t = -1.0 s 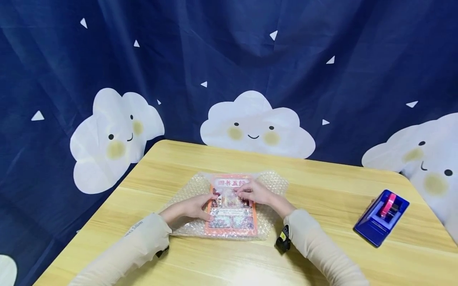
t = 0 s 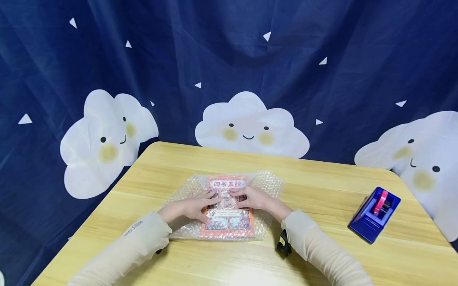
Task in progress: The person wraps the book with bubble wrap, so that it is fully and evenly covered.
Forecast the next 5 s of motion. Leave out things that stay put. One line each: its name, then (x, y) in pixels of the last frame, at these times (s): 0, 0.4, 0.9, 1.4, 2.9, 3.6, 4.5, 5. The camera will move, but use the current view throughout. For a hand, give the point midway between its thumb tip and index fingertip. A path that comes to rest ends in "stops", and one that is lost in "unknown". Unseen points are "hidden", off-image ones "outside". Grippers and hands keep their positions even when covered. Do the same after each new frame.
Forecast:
right hand: (230, 202) (233, 198) (253, 184) (281, 176) (261, 179) (248, 181) (235, 192) (233, 196)

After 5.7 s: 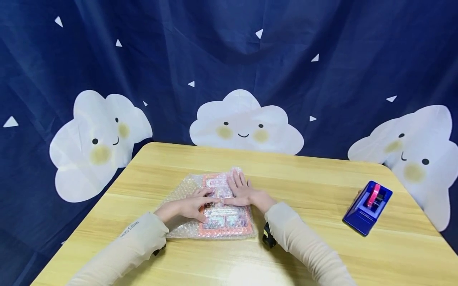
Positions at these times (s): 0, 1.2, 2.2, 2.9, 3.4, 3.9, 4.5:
left hand: (213, 211) (212, 210) (173, 205) (167, 192) (170, 182) (186, 188) (196, 175)

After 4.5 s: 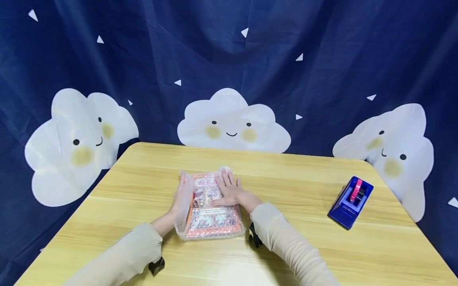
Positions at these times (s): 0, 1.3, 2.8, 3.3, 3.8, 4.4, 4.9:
left hand: (184, 175) (216, 192) (220, 200) stops
right hand: (211, 189) (216, 176) (231, 203) (234, 213) (235, 228) stops

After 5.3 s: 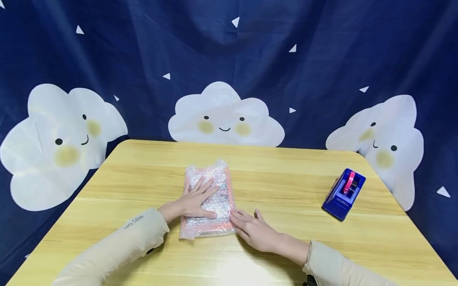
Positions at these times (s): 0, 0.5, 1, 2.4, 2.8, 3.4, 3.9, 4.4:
right hand: (231, 225) (247, 226) (283, 207) (361, 198) (361, 200) (356, 197) stops

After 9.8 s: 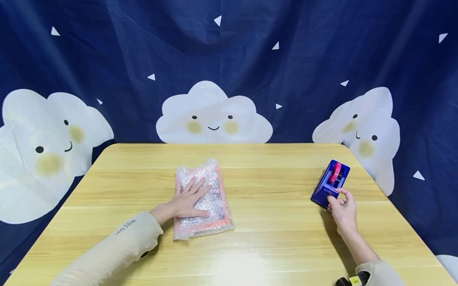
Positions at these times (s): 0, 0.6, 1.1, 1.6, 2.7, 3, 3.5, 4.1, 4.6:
strip of clear tape: (333, 195) (332, 193) (314, 192) (270, 191) (221, 188) (217, 190) (213, 192) stops
right hand: (332, 195) (330, 192) (314, 179) (275, 172) (219, 175) (212, 181) (207, 191) (207, 196) (208, 195)

